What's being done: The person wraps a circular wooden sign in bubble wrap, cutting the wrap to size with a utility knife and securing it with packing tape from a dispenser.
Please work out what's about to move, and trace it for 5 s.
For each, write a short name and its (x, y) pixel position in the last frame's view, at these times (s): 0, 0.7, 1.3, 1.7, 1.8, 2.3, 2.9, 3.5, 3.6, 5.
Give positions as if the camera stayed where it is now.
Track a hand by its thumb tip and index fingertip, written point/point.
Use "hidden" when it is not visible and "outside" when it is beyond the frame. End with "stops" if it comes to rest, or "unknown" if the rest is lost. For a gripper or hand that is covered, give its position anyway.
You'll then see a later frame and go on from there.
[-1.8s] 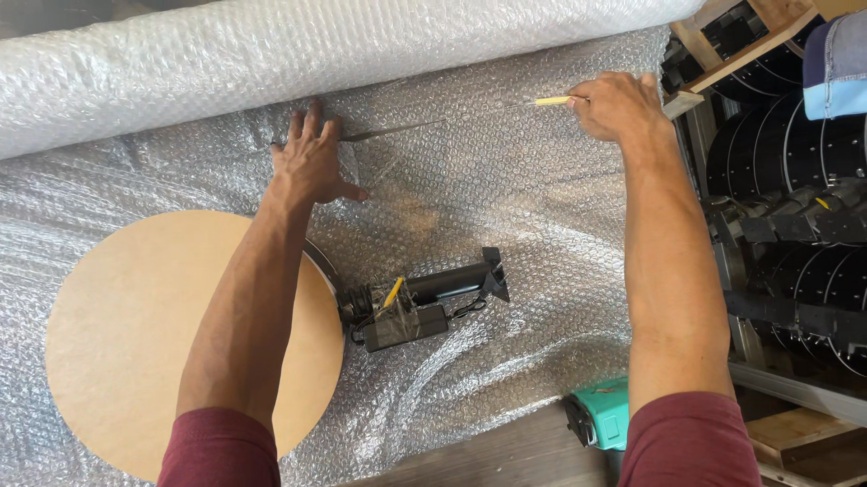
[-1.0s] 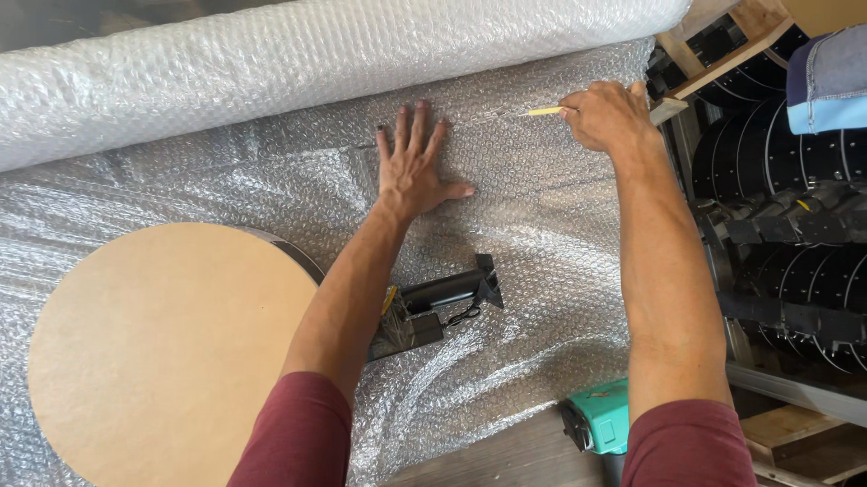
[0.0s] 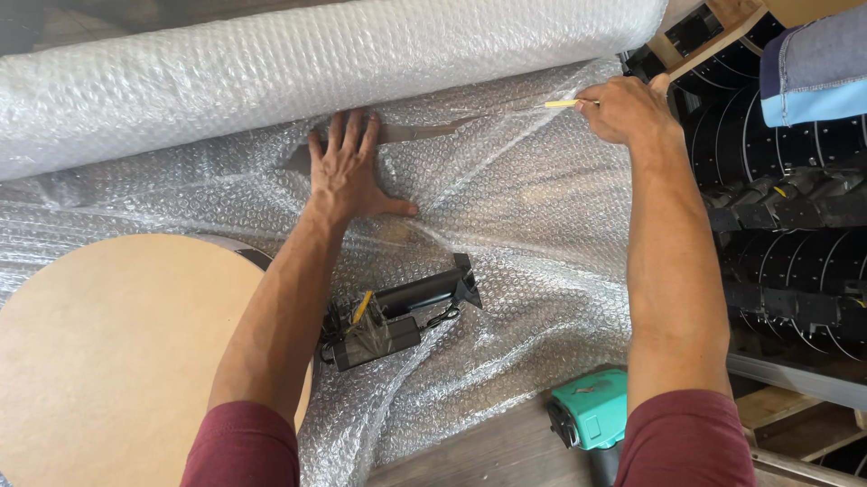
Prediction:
yellow utility knife: (566, 103) (589, 99) (584, 102) (585, 108) (583, 114) (604, 114) (631, 122) (672, 99) (645, 102) (213, 219)
bubble wrap sheet: (379, 257) (372, 259) (378, 259) (378, 257) (379, 258) (369, 258) (369, 258) (360, 256) (362, 260) (168, 375)
left hand: (416, 214)/(375, 112) (400, 220)/(362, 108) (528, 241)/(550, 211) (519, 241)/(524, 184) (513, 243)/(519, 178) (495, 240)/(503, 168) (494, 244)/(505, 165) (494, 245)/(507, 166) (495, 245)/(508, 167) outside
right hand: (577, 102)/(578, 99) (600, 100)/(605, 92) (598, 99)/(605, 97) (595, 110)/(605, 101) (592, 110)/(604, 103) (615, 112)/(617, 115) (639, 120)/(650, 124) (645, 115)/(661, 124) (621, 113)/(627, 117) (210, 243)/(219, 206)

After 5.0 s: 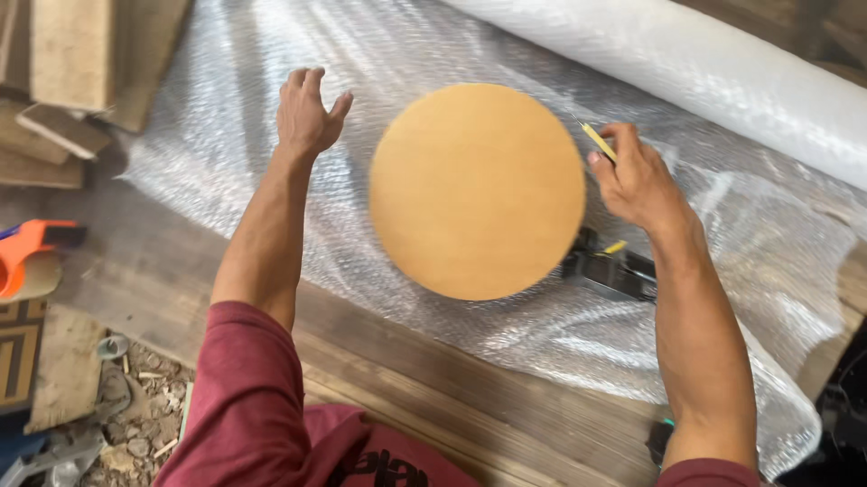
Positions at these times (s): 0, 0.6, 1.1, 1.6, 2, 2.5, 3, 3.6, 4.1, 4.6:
yellow utility knife: (599, 142) (329, 53) (262, 34) (246, 25) (236, 1) outside (231, 1) (254, 7) (307, 21) (373, 47)
bubble wrap sheet: (474, 216) (377, 183) (373, 166) (389, 179) (381, 163) (380, 162) (386, 162) (387, 169) (408, 174) (417, 185)
left hand: (351, 97)/(326, 73) (255, 114)/(223, 79) (233, 119)/(195, 81) (256, 67)/(212, 20) (266, 76)/(214, 19) (271, 82)/(208, 14) (272, 84)/(212, 21) (264, 80)/(206, 17) (255, 73)/(199, 13) (255, 67)/(197, 11)
right hand: (591, 154)/(601, 136) (335, 65)/(350, 67) (268, 47)/(277, 48) (252, 31)/(257, 28) (251, 8)/(249, 6) (248, 2)/(250, 8) (248, 4)/(252, 13) (276, 15)/(275, 17) (317, 23)/(324, 32) (386, 54)/(388, 62)

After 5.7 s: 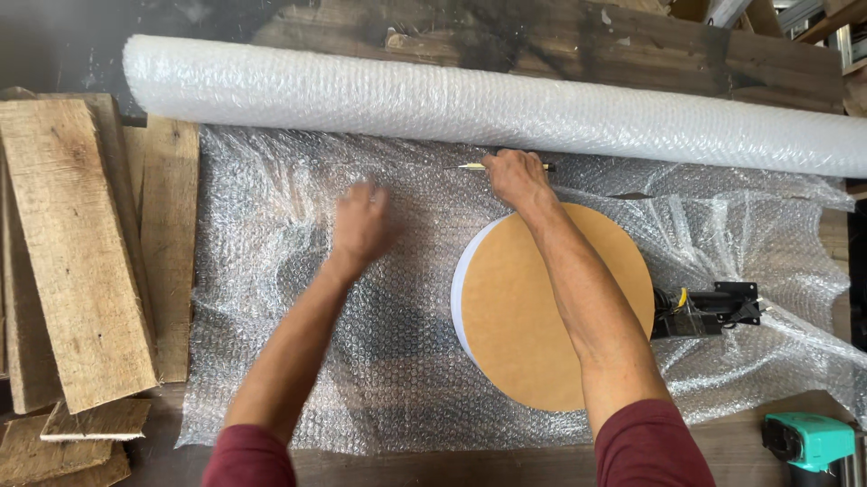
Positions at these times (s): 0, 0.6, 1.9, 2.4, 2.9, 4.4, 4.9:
yellow utility knife: (478, 166) (505, 167) (496, 161) (473, 155) (438, 206) (248, 188) (562, 288)
bubble wrap sheet: (508, 298) (520, 302) (513, 303) (507, 295) (507, 296) (473, 301) (542, 302)
left hand: (404, 225)/(381, 185) (450, 278)/(428, 221) (440, 261)/(404, 209) (343, 235)/(294, 206) (306, 279)/(257, 255) (305, 323)/(243, 284) (361, 365)/(314, 325)
right hand: (490, 170)/(488, 171) (517, 169)/(511, 173) (502, 174)/(503, 178) (475, 168)/(481, 166) (452, 211)/(455, 207) (274, 199)/(261, 175) (555, 293)/(558, 289)

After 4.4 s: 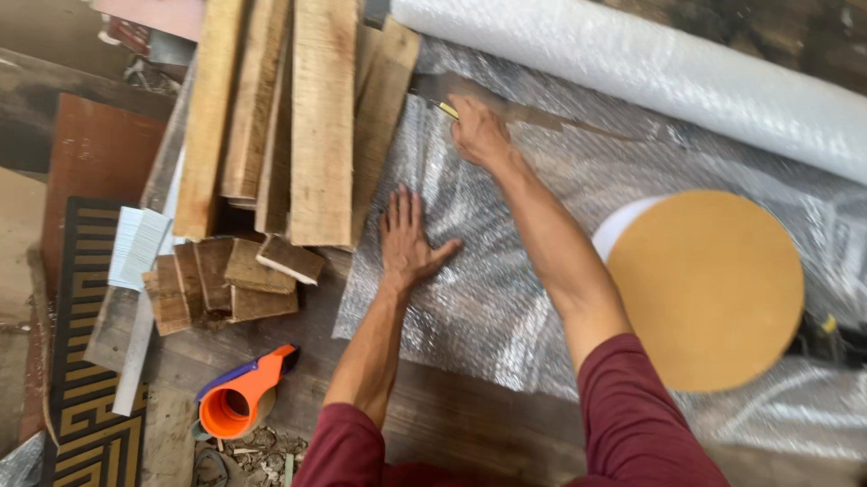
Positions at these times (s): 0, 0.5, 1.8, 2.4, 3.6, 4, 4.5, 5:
yellow utility knife: (448, 110) (724, 276) (677, 427) (651, 457) stops
bubble wrap sheet: (610, 271) (683, 301) (685, 347) (666, 329) (625, 283) (713, 349) (707, 348) (702, 350)
left hand: (461, 241)/(415, 194) (492, 295)/(462, 248) (670, 438)/(652, 413) (618, 441)/(604, 428) (722, 368)/(702, 331) (727, 370)/(697, 327) (780, 331)/(747, 327) (779, 360)/(731, 341)
right hand: (458, 126)/(452, 102) (707, 284)/(708, 281) (673, 434)/(672, 419) outside outside outside (781, 382)/(769, 373) (836, 455)/(855, 419)

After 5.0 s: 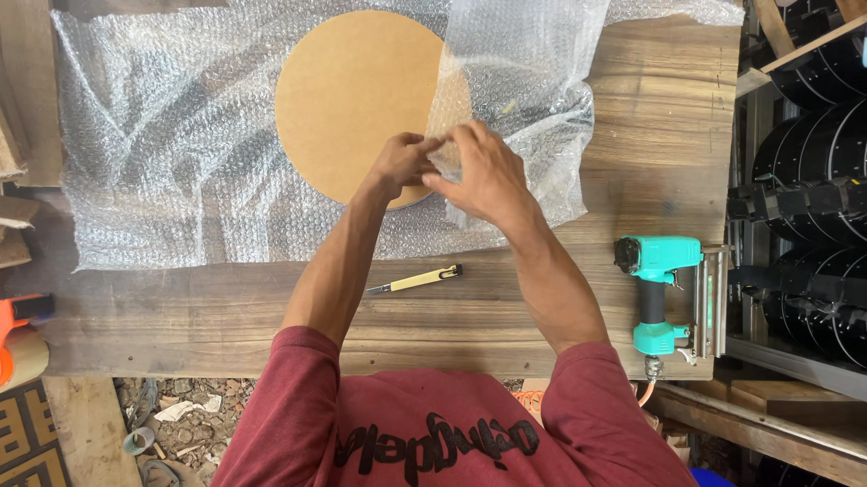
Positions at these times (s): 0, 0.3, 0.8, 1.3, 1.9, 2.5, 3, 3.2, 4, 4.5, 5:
bubble wrap sheet: (332, 135) (332, 134) (333, 134) (342, 134) (351, 131) (354, 130) (349, 131) (350, 127) (364, 119) (351, 129) (336, 129)
left hand: (442, 134)/(430, 142) (433, 173)/(425, 164) (440, 158)/(427, 143) (468, 155)/(457, 115) (482, 147)/(450, 100) (482, 151)/(445, 106) (481, 153)/(443, 107) (478, 154)/(442, 107) (429, 154)/(416, 106) (400, 149)/(368, 111) (258, 159)/(226, 157)
right hand: (427, 174)/(444, 140) (437, 224)/(449, 179) (438, 162)/(467, 128) (563, 172)/(585, 168) (564, 210)/(566, 197) (586, 178)/(620, 163) (580, 179)/(598, 169) (571, 150)/(600, 121) (414, 129)/(432, 91) (397, 136)/(423, 95) (393, 142)/(418, 97)

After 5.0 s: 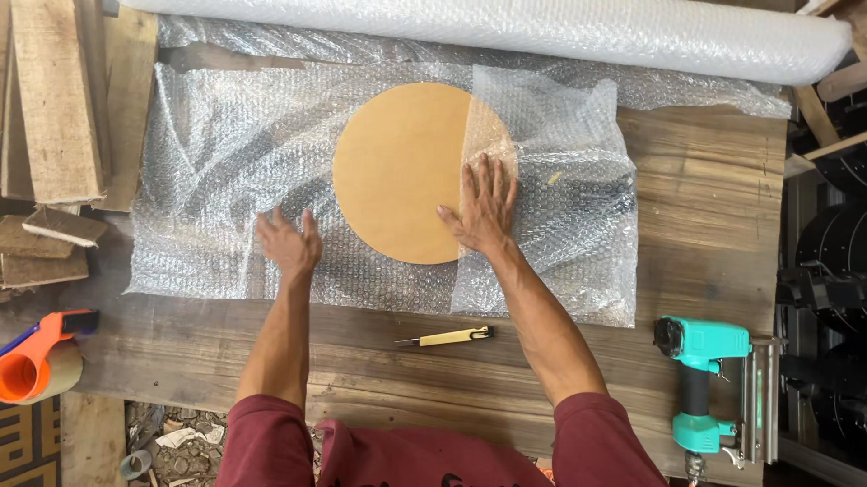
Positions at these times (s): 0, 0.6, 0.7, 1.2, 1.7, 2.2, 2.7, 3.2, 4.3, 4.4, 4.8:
bubble wrap sheet: (386, 189) (401, 203) (418, 207) (430, 201) (478, 189) (488, 189) (487, 193) (489, 192) (388, 229) stops
round wooden sign with black bracket: (424, 173) (424, 173) (424, 173) (424, 173) (424, 173) (424, 173) (424, 173) (424, 173) (328, 220) stops
left hand: (309, 208)/(279, 204) (241, 246)/(211, 246) (246, 244)/(233, 241) (357, 234)/(356, 223) (387, 221)/(336, 181) (479, 280)/(491, 272) (494, 252)/(485, 229) (477, 239)/(459, 192) (296, 249)/(233, 220) (308, 251)/(245, 211) (398, 270)/(391, 230)
right hand: (439, 206)/(467, 167) (314, 239)/(319, 199) (297, 243)/(300, 204) (261, 188)/(280, 142) (483, 150)/(481, 158) (466, 195)/(487, 174) (507, 212)/(520, 209) (582, 192)/(626, 180) (491, 254)/(544, 244) (473, 252)/(527, 238) (400, 258)/(414, 237)

